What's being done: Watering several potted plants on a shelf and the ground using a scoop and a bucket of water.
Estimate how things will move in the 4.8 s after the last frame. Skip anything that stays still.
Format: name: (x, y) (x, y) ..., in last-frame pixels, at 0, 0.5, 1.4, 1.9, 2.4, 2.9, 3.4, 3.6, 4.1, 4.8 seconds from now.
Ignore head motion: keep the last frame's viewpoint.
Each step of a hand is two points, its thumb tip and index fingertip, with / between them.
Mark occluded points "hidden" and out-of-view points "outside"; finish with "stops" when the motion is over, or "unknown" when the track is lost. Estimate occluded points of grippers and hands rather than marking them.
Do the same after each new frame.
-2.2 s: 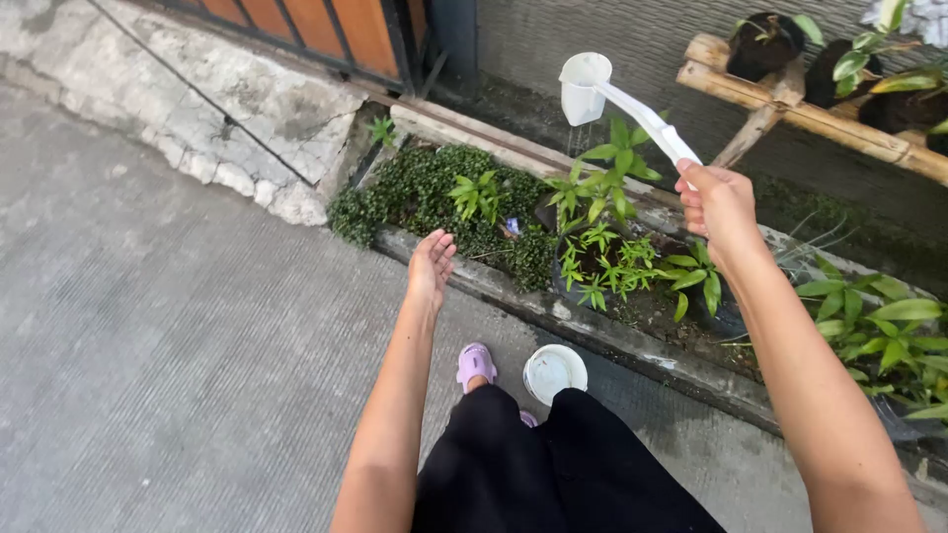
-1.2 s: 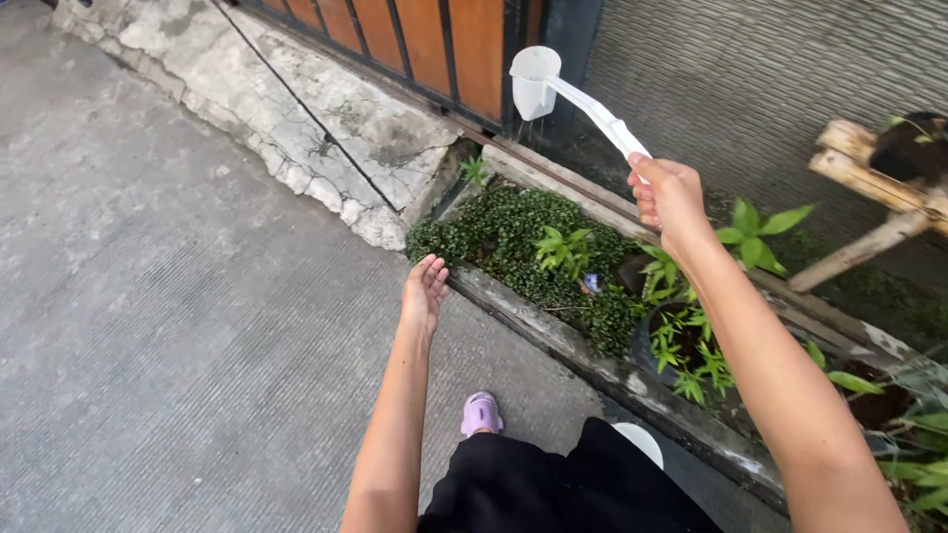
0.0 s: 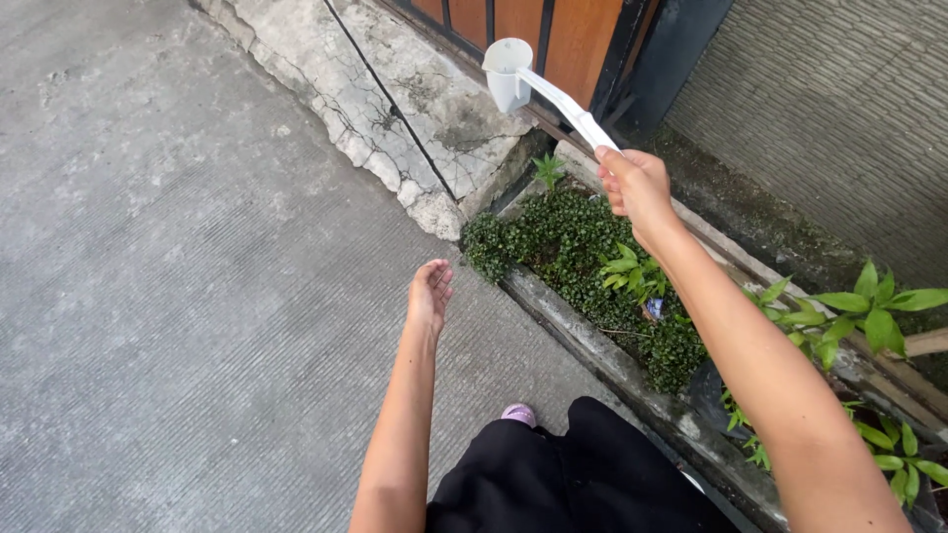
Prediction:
white long-handled plastic scoop: (532, 80) (549, 50) outside outside outside outside (852, 16) (837, 17) outside (812, 79)
left hand: (431, 264)/(439, 260) (438, 256)/(445, 253) (479, 225)/(486, 224) (489, 210)/(497, 208) (494, 199)/(502, 198) (512, 193)/(521, 195) (527, 201)/(536, 201) (523, 203)/(532, 203) (502, 213)/(512, 213) (494, 243)/(505, 243)
right hand: (601, 150)/(606, 175) (609, 124)/(611, 149) (707, 27)/(703, 63) outside/(715, 30) (743, 5)/(737, 42) (810, 50)/(798, 85) (869, 97)/(850, 128) (855, 97)/(837, 128) (778, 81)/(766, 115) (826, 166)/(808, 195)

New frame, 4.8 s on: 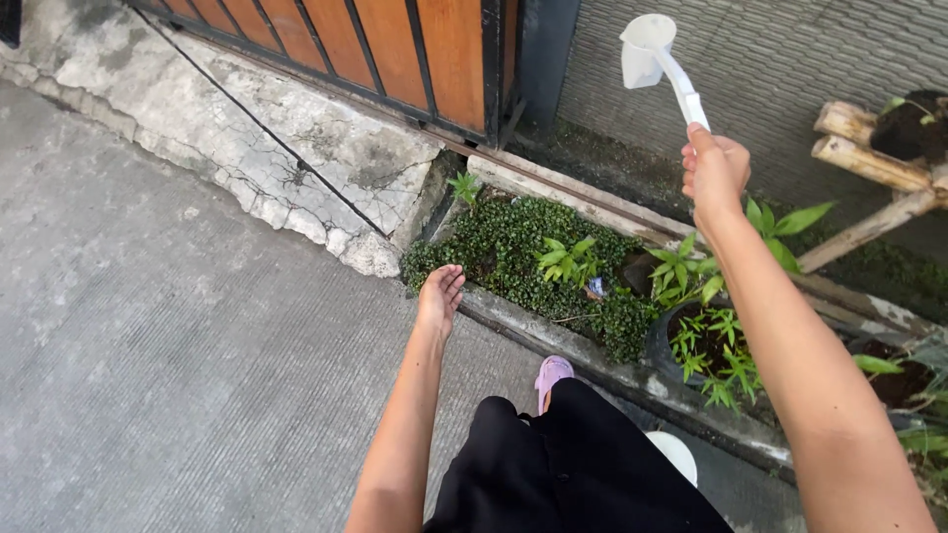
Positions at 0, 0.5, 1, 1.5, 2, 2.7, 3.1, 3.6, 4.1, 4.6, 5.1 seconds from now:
white long-handled plastic scoop: (661, 58) (649, 76) (723, 92) (879, 107) outside outside (937, 141) (747, 121) (740, 187) (831, 193) (944, 201)
left hand: (444, 267)/(454, 264) (456, 274)/(465, 273) (514, 289)/(523, 287) (562, 301)/(569, 299) (590, 306)/(596, 304) (583, 308)/(589, 306) (560, 314)/(567, 312) (515, 325)/(524, 325) (526, 337)/(535, 335) (551, 338)/(557, 337) (600, 332)/(605, 331)
right hand: (695, 123)/(689, 150) (695, 149)/(688, 174) (793, 176)/(784, 204) (927, 197)/(914, 226) outside outside outside/(941, 258) (812, 216)/(803, 243) (795, 266)/(788, 289) (868, 283)/(857, 307) outside

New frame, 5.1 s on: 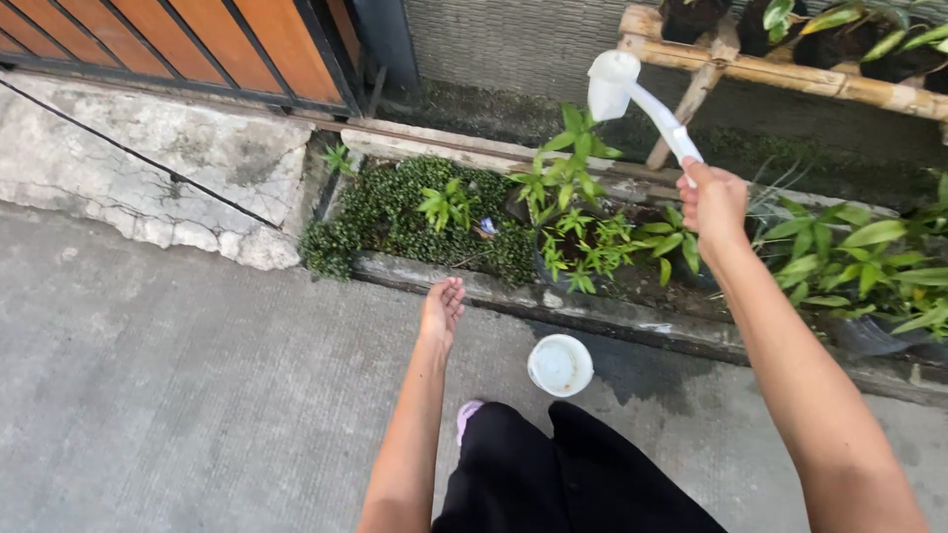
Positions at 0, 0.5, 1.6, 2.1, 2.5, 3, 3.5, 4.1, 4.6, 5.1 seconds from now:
white long-handled plastic scoop: (631, 90) (754, 98) (839, 112) (848, 109) (822, 120) (788, 121) (764, 129) (723, 157) (663, 235) (588, 335)
left hand: (446, 279)/(453, 278) (515, 277)/(523, 274) (558, 268)/(564, 264) (562, 265)/(567, 263) (561, 269)/(565, 266) (549, 283)/(555, 279) (537, 301)/(542, 297) (524, 334)/(530, 331) (518, 372)/(524, 368) (498, 406)/(506, 401)
right hand: (688, 160)/(685, 184) (814, 169)/(807, 194) (873, 170)/(863, 191) (877, 168)/(864, 188) (860, 169)/(852, 192) (829, 172)/(824, 193) (805, 180)/(801, 201) (770, 212)/(767, 234) (725, 275)/(722, 297) (625, 352)/(633, 369)

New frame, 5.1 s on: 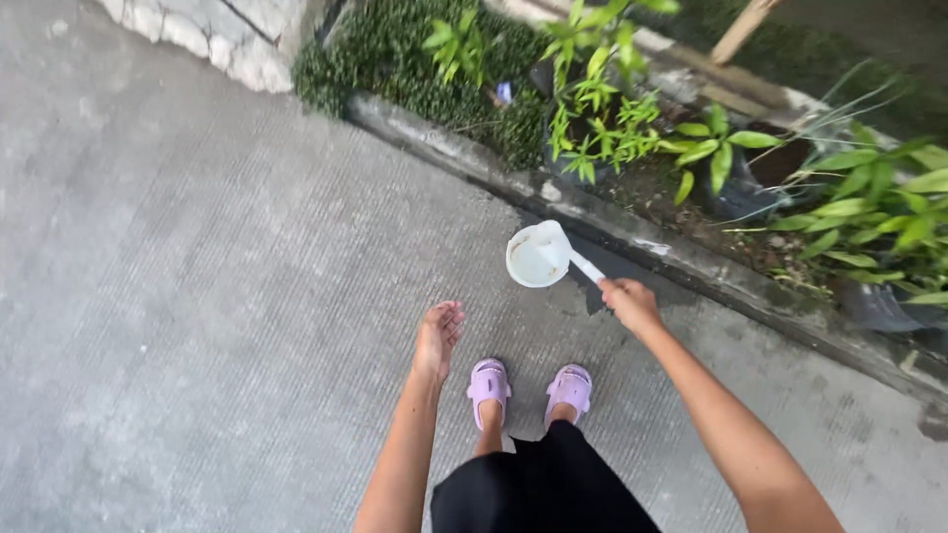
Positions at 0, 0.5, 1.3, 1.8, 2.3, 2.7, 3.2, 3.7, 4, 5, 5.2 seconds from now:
white long-handled plastic scoop: (564, 252) (530, 272) (513, 270) (522, 267) (593, 171) outside outside outside outside outside outside
left hand: (440, 306)/(452, 303) (439, 324)/(446, 323) (438, 329)/(446, 329) (444, 323)/(452, 321) (487, 293)/(496, 289) (548, 270)/(557, 264) (610, 237)/(622, 231) (644, 171)/(652, 170) (637, 146)/(644, 144) (739, 176)/(743, 174) (776, 202)/(778, 199)
right hand: (600, 280)/(604, 301) (540, 306)/(556, 310) (523, 320)/(527, 321) (560, 303)/(564, 316) (663, 256)/(661, 280) (936, 183)/(908, 220) outside outside outside outside outside

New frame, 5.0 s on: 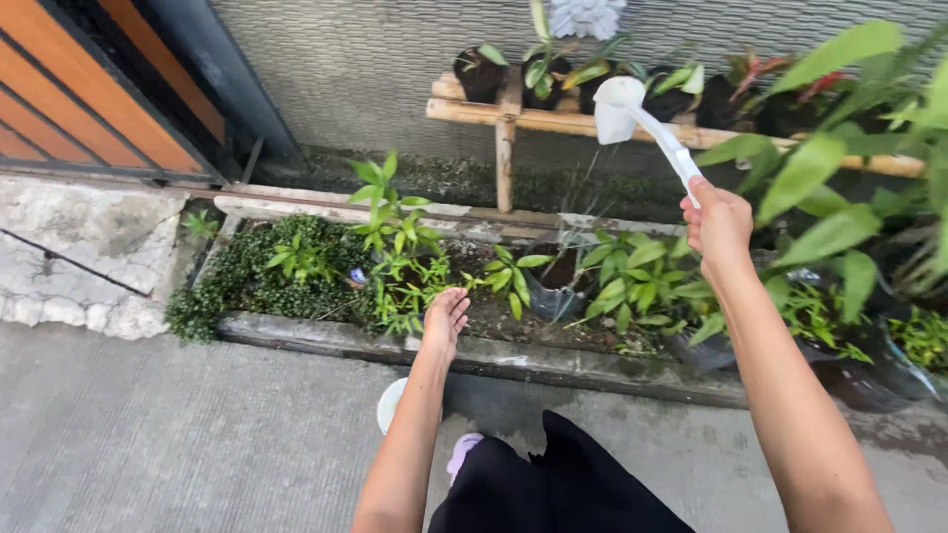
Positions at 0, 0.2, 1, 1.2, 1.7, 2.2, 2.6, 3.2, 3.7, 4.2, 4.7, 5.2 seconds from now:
white long-handled plastic scoop: (635, 116) (707, 110) (751, 130) (753, 130) (755, 132) (647, 144) (533, 168) (452, 150) (377, 158) (354, 146) (337, 50) (326, 39)
left hand: (451, 289)/(458, 287) (475, 299)/(480, 296) (517, 322)/(523, 317) (518, 322)/(524, 317) (521, 319)/(526, 316) (479, 342)/(485, 338) (437, 358)/(443, 351) (371, 346)/(378, 339) (331, 346)/(339, 340) (316, 338)/(325, 332) stops
right hand: (695, 177)/(688, 203) (753, 175)/(741, 200) (806, 194)/(792, 218) (807, 194)/(795, 219) (808, 195)/(796, 218) (713, 194)/(710, 219) (620, 203)/(622, 228) (530, 192)/(535, 216) (461, 197)/(468, 221) (429, 191)/(436, 216) (411, 116)/(416, 143) (396, 97)/(401, 126)

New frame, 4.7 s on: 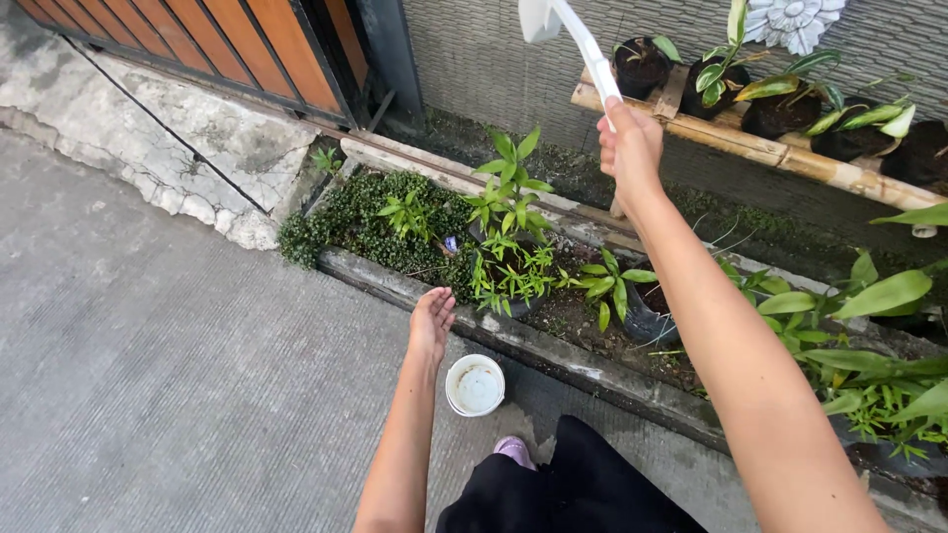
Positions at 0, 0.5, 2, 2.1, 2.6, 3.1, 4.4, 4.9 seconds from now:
white long-handled plastic scoop: (561, 18) (558, 5) (651, 77) (674, 92) (799, 137) (820, 158) outside outside
left hand: (433, 291)/(442, 287) (430, 290)/(437, 287) (490, 301)/(498, 299) (501, 306)/(507, 304) (554, 317)/(561, 314) (600, 326)/(603, 323) (606, 212)/(611, 213) (604, 197)/(608, 199)
right hand: (612, 98)/(605, 127) (605, 76)/(598, 107) (716, 165)/(705, 194) (740, 175)/(727, 202) (861, 212)/(844, 240) (889, 228)/(872, 252) (947, 27)/(922, 58) (921, 16)/(900, 43)

